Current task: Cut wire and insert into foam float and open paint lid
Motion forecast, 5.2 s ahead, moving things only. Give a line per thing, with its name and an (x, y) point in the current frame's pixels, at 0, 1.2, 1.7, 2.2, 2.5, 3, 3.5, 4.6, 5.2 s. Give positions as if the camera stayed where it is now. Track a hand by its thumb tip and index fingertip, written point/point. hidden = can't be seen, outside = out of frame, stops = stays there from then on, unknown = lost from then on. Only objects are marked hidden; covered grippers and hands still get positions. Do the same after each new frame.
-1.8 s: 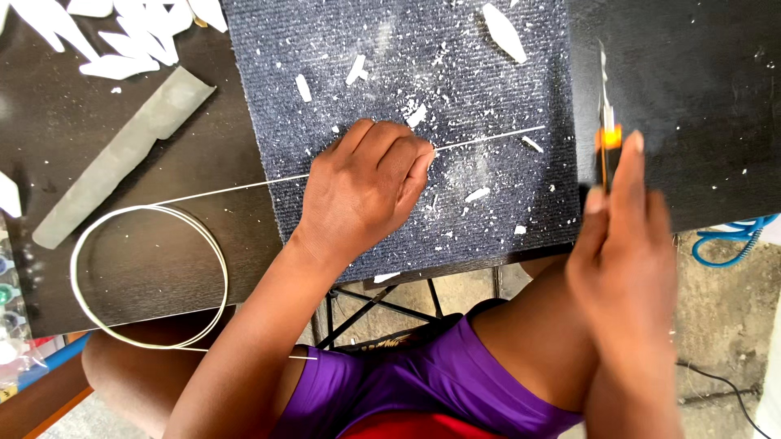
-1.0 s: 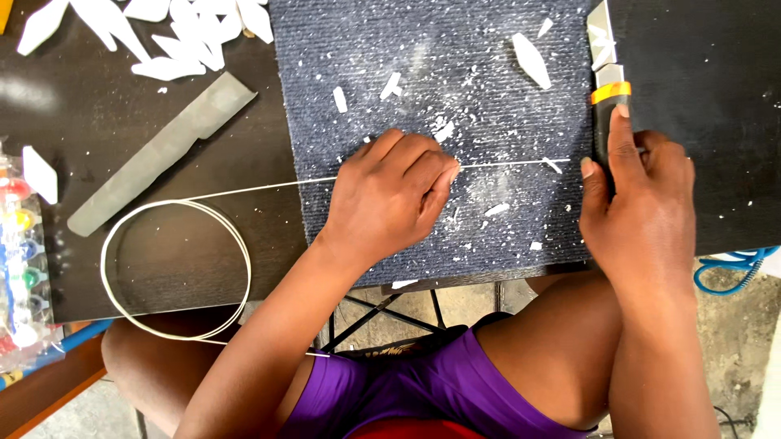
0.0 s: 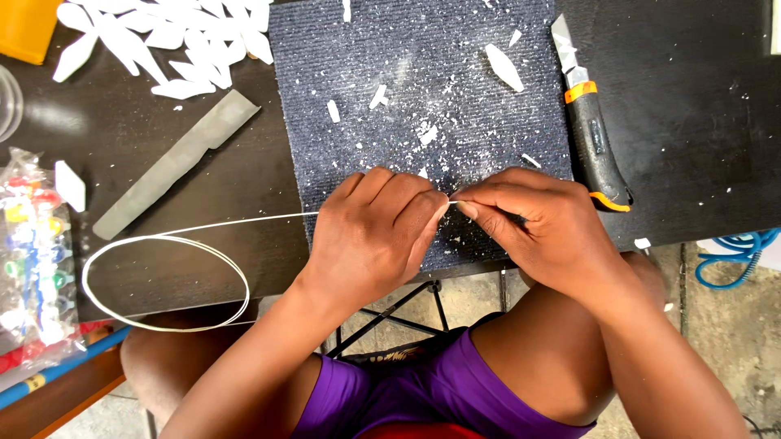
coil of white wire: (167, 280) (162, 243) (166, 244) (164, 252) (161, 257) (160, 263) (158, 270) (139, 239) (132, 254)
left hand: (441, 204)/(438, 201) (411, 156)/(397, 173) (417, 155)/(398, 170) (418, 145)/(402, 161) (407, 137)/(401, 161) (402, 132)/(399, 161) (381, 141)/(396, 156) (409, 143)/(416, 155) (416, 133)/(412, 142)
right hand: (468, 206)/(456, 198) (442, 166)/(434, 165) (438, 162)/(435, 163) (442, 154)/(442, 158) (451, 149)/(437, 150) (449, 142)/(431, 141) (454, 149)/(431, 142) (450, 141)/(442, 157) (458, 145)/(442, 143)

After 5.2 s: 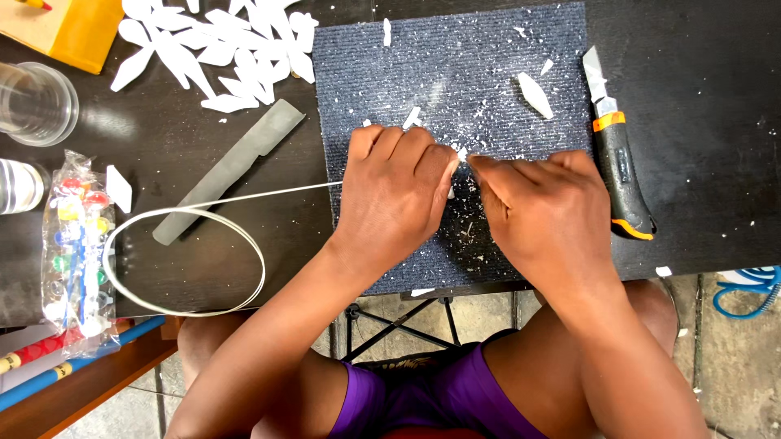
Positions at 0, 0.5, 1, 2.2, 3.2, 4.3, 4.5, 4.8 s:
coil of white wire: (185, 260) (193, 256) (186, 259) (192, 247) (190, 239) (183, 266) (183, 266) (177, 254)
short white wire piece: hidden hidden hidden hidden hidden hidden (467, 182) (490, 206)
left hand: (450, 159)/(445, 166) (453, 149)/(453, 156) (445, 155)/(444, 161) (421, 174)/(431, 188) (442, 154)/(438, 168) (445, 161)/(444, 163) (446, 154)/(432, 161) (431, 117)/(431, 122)
right hand: (487, 169)/(472, 167) (468, 173)/(473, 171) (498, 152)/(488, 166) (483, 144)/(478, 175) (492, 150)/(473, 160) (476, 184)/(478, 201) (477, 196)/(465, 199) (486, 198)/(475, 201)

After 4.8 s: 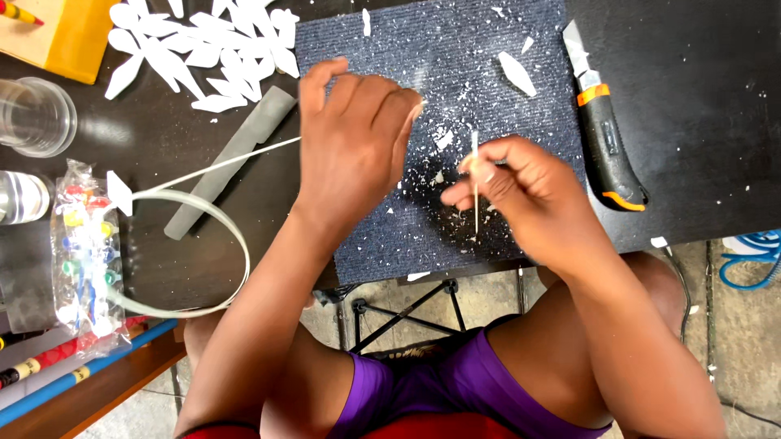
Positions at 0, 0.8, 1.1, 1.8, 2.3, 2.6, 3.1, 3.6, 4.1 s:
black and orange utility knife: (599, 116) (599, 116) (597, 118) (506, 266) (478, 286) (477, 287) (489, 289) (485, 293) (483, 289)
coil of white wire: (177, 251) (213, 247) stops
short white wire piece: (475, 183) (470, 174) (455, 210) (434, 215) stops
left hand: (408, 98)/(410, 103) (456, 198)/(467, 155) (446, 228)/(466, 199) (423, 223)/(423, 229) (432, 225)/(430, 223) (430, 226)/(429, 223) (429, 225)/(430, 219) (422, 226)/(432, 216) (425, 221)/(430, 216)
right hand: (469, 175)/(461, 180) (479, 174)/(477, 158) (572, 134)/(619, 92) (503, 289)/(515, 229) (473, 305)/(471, 257) (477, 303)/(473, 259) (490, 303)/(482, 259) (492, 306)/(481, 261) (490, 310)/(477, 255)

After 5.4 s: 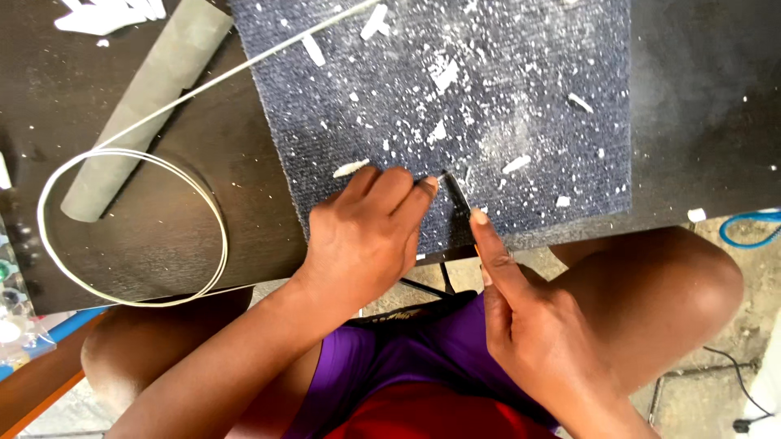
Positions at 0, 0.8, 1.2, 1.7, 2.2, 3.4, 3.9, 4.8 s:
black and orange utility knife: (491, 271) (489, 272) (489, 269) (484, 267) (486, 267) (510, 254) (526, 245) (510, 145)
short white wire piece: (433, 182) (437, 180) (434, 183) (433, 184) (433, 184) (421, 179) (401, 162) (449, 105)
left hand: (418, 191)/(427, 190) (416, 187)/(423, 190) (414, 186)/(416, 193) (427, 186)/(415, 200) (427, 183)/(411, 204) (409, 180)/(406, 188) (382, 177)/(394, 160) (414, 75)/(420, 99)
right hand: (491, 292)/(481, 219) (489, 292)/(483, 224) (495, 288)/(490, 228) (487, 285)/(482, 226) (489, 287)/(482, 228) (519, 272)/(491, 209) (527, 253)/(502, 194) (464, 130)/(469, 84)

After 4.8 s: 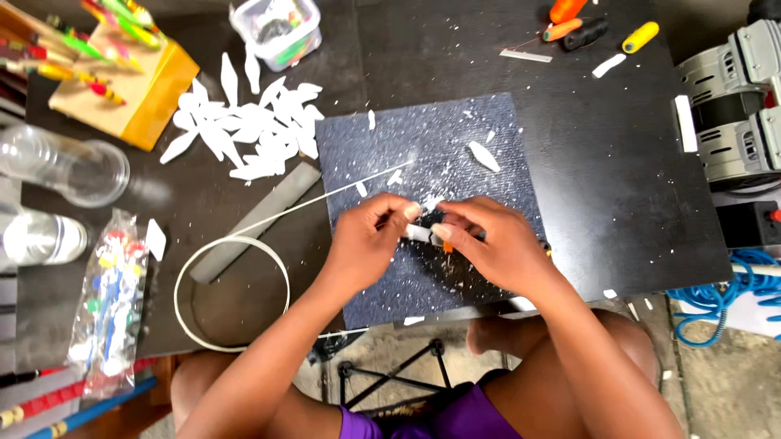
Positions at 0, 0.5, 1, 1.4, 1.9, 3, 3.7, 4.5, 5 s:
short white wire piece: (430, 219) (536, 160) (561, 146) (493, 178) (454, 199) (407, 241) (402, 254) stops
white foam float body: (483, 156) (483, 156) (483, 163) (431, 227) (387, 226) (348, 193) (359, 195) stops
left hand: (411, 205)/(415, 216) (417, 196)/(407, 216) (476, 167)/(484, 161) (428, 234)/(435, 211) (386, 234)/(397, 217) (345, 196)/(367, 179) (356, 196)/(375, 199) (361, 195)/(377, 191) (364, 193)/(375, 190)
right hand: (438, 232)/(440, 210) (548, 155)/(539, 157) (582, 129)/(570, 124) (509, 155)/(500, 155) (457, 202)/(465, 191) (410, 250)/(406, 253) (406, 272)/(402, 263) (404, 270)/(403, 262) (398, 263)/(407, 259)

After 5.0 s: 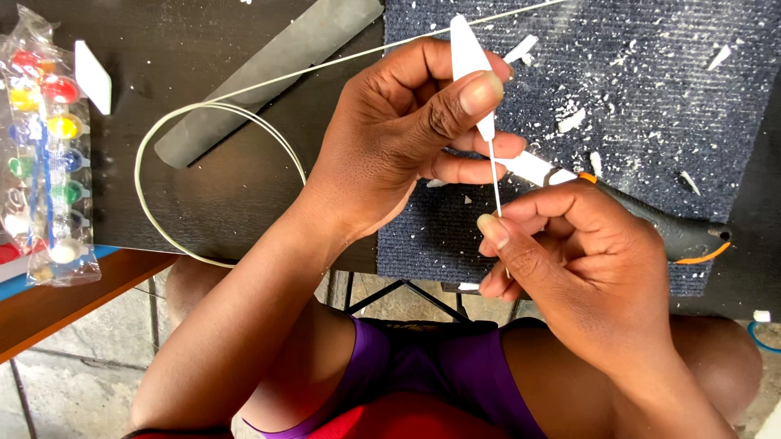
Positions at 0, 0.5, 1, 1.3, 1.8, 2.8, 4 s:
white foam float body: (472, 77) (478, 74) (484, 74) (486, 73) (486, 70) (490, 75) (502, 84)
left hand: (488, 89)/(497, 80) (495, 89)/(510, 72) (503, 84)/(510, 74) (502, 76)/(497, 93) (504, 75)/(502, 81) (510, 88)/(503, 82) (523, 103)/(524, 86)
right hand: (490, 226)/(507, 222) (500, 224)/(501, 220) (497, 221)/(505, 215) (497, 222)/(509, 214) (500, 217)/(508, 211) (503, 209)/(502, 210) (492, 202)/(503, 203)

